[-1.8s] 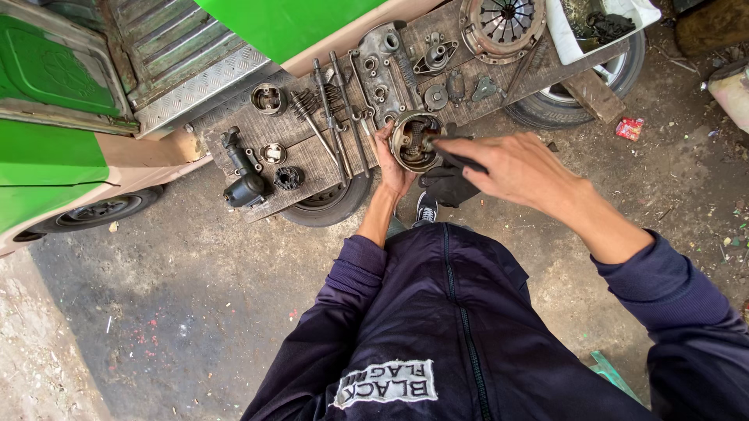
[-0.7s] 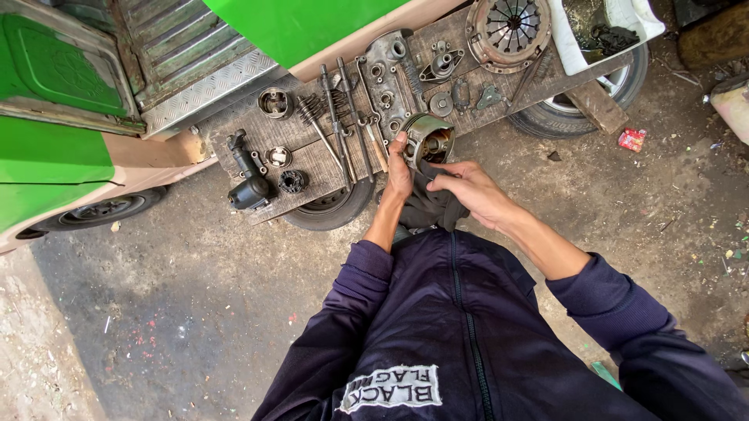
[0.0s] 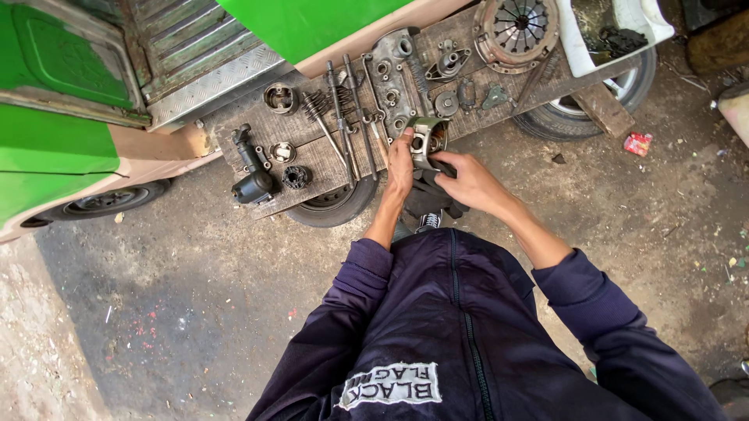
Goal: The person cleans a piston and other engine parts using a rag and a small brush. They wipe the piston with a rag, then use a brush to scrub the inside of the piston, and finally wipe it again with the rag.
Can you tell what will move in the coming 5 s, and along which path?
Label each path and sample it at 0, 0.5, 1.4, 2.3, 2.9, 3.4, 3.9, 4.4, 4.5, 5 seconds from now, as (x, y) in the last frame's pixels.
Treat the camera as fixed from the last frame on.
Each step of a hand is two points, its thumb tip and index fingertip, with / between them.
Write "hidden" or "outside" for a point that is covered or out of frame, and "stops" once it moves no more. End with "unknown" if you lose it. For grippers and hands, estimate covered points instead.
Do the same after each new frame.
metal piston: (427, 141) (407, 145) (384, 176) (323, 149) (300, 132) (309, 131) (315, 133) (325, 139) stops
dark rag: (431, 195) (434, 194) (419, 205) (366, 171) (361, 174) (366, 178) (376, 184) stops
left hand: (403, 131)/(413, 132) (381, 143)/(389, 133) (358, 181)/(369, 171) (345, 169)/(308, 147) (316, 160)/(287, 125) (313, 158)/(303, 113) (311, 154)/(303, 119) (314, 158)/(299, 129) (324, 164)/(300, 131) (303, 155)/(277, 147)
right hand: (438, 177)/(431, 158) (421, 168)/(425, 153) (403, 173)/(402, 180) (351, 125)/(357, 140) (317, 127)/(332, 133) (331, 137)/(339, 134) (339, 140)/(347, 143) (346, 145)/(352, 144) stops

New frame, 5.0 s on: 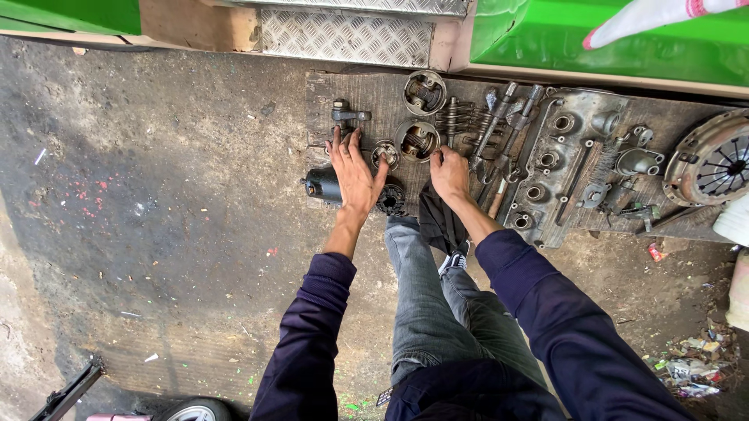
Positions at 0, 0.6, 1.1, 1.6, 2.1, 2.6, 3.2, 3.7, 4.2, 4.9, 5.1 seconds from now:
metal piston: (419, 141) (390, 123) (381, 113) stops
metal piston: (425, 92) (425, 92) (425, 92) (425, 86) (515, 230) (644, 391) outside outside (580, 314) (528, 244) (535, 254)
dark rag: (441, 219) (437, 215) (439, 197) (447, 204) (497, 248) (588, 338) outside (639, 370) (548, 289) (510, 242) (522, 256)
left hand: (385, 156)/(355, 130) (389, 153)/(361, 126) (429, 115)/(384, 65) (435, 109)/(386, 68) (497, 212)/(471, 163) (577, 329)/(580, 267) outside/(733, 409) (648, 385)/(672, 341) (560, 283)/(540, 232) (505, 197)/(496, 198) (516, 208)/(506, 203)
right hand: (435, 152)/(433, 156) (404, 139)/(407, 142) (433, 124)/(445, 118) (463, 169)/(472, 161) (532, 249)/(518, 232) (634, 356)/(626, 328) outside/(713, 417) (677, 374)/(676, 347) (570, 274)/(557, 257) (528, 214)/(519, 205) (559, 239)/(546, 222)

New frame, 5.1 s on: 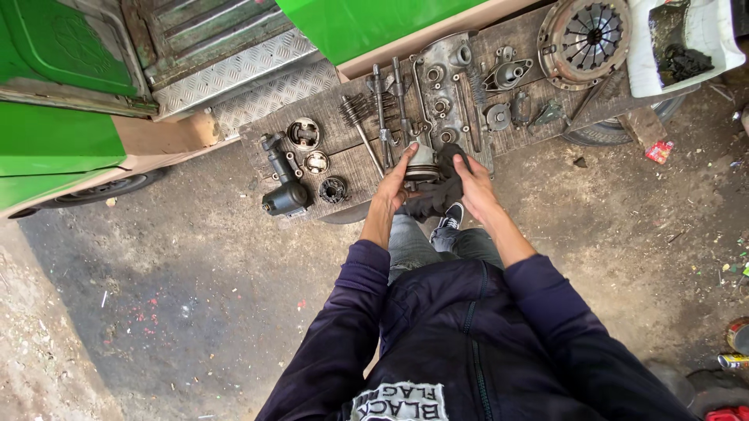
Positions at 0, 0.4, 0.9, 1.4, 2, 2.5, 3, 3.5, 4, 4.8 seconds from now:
metal piston: (421, 167) (440, 147) (455, 148) (436, 142) (423, 151) (424, 153) (417, 148) (416, 128) (427, 135) (436, 143)
dark rag: (441, 188) (477, 184) (474, 210) (475, 201) (475, 200) (465, 247) (448, 222) (449, 208) (452, 224) (457, 218)
left hand: (410, 148)/(421, 157) (430, 134)/(419, 126) (460, 130)/(446, 119) (403, 135)/(415, 118) (380, 154)/(397, 131) (387, 148)/(404, 130) (378, 138)/(396, 123) (379, 123)/(397, 112) (401, 123)/(412, 114) (398, 118)/(423, 112)
right hand: (457, 156)/(447, 151) (523, 158)/(505, 138) (481, 164)/(487, 146) (500, 172)/(479, 156) (525, 192)/(507, 201) (462, 210)/(454, 175) (441, 173)/(445, 152) (445, 192)/(439, 173) (456, 193)/(436, 174) (457, 191)/(443, 173)

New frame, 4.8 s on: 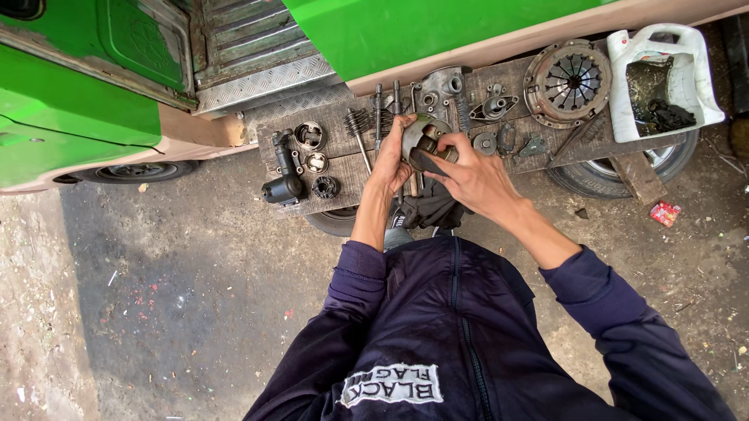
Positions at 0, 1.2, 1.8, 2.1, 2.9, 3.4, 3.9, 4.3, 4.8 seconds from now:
metal piston: (427, 143) (399, 132) (401, 141) (416, 137) (439, 134) (429, 142) (427, 142) (426, 144) (410, 166)
dark rag: (432, 201) (430, 183) (438, 197) (437, 193) (435, 203) (431, 202) (431, 202) (430, 201) (450, 196)
left hand: (394, 114)/(418, 115) (371, 126)/(399, 115) (368, 120)/(407, 96) (421, 134)/(383, 93) (466, 159)/(419, 107) (450, 164)/(408, 117) (447, 157)/(406, 117) (442, 161)/(404, 122) (431, 181)/(386, 149)
right hand: (434, 176)/(423, 157) (447, 162)/(436, 140) (448, 167)/(449, 162) (463, 142)/(448, 154) (475, 142)/(454, 137) (439, 156)/(441, 133) (437, 171)/(436, 149) (427, 178)/(424, 150) (475, 166)/(449, 169)

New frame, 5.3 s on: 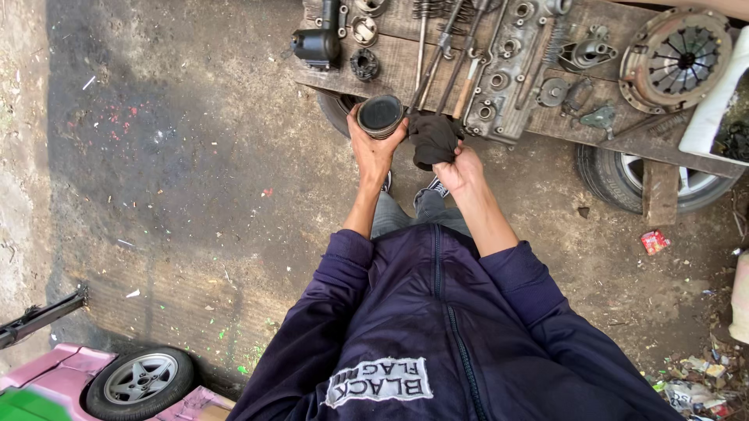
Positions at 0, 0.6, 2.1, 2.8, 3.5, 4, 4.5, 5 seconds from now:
metal piston: (380, 116) (342, 137) (465, 120) (439, 104) (541, 34) (641, 51) (643, 56) (630, 53)
dark rag: (434, 138) (369, 117) hidden hidden hidden hidden hidden hidden
small wooden-handled brush: (466, 88) (466, 88) (466, 88) (504, 83) (680, 58) outside (717, 93) (689, 91)
left hand: (405, 122)/(363, 104) (362, 143)/(325, 127) (487, 128)/(455, 107) (458, 113)/(429, 90) (552, 70)/(528, 12) (642, 89)/(648, 3) (639, 100)/(647, 15) (634, 97)/(634, 12)
right hand: (447, 133)/(458, 132) (403, 122)/(394, 111) (489, 114)/(488, 108) (485, 99)/(483, 97) (631, 91)/(651, 68) (716, 99)/(716, 94) (681, 86)/(674, 91) (638, 98)/(658, 80)

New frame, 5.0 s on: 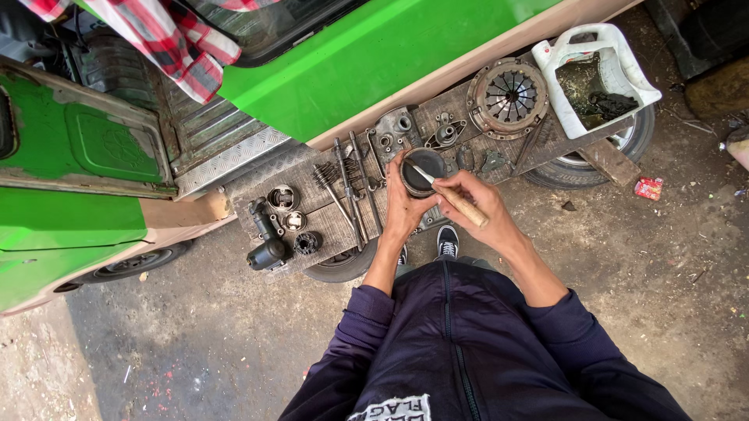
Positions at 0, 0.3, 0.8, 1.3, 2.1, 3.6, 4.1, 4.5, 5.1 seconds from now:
metal piston: (423, 171) (422, 171) (426, 173) (418, 166) (412, 167) (407, 170) stops
small wooden-handled brush: (451, 196) (479, 163) (458, 168) (454, 169) (443, 185) (442, 182) (439, 188) (435, 189) (442, 169)
left hand: (448, 193)/(404, 149) (445, 192)/(407, 150) (446, 188)/(408, 151) (441, 189)/(399, 147) (439, 187)/(393, 147) (434, 191)/(391, 149) (431, 196)/(388, 149) (427, 196)/(386, 154) (424, 194)/(381, 153)
right hand: (440, 203)/(442, 185) (465, 162)/(468, 154) (442, 169)/(442, 167) (443, 165)/(444, 165) (426, 183)/(431, 178) (426, 183)/(432, 180) (423, 187)/(429, 184) (424, 181)/(428, 180) (424, 169)/(426, 166)

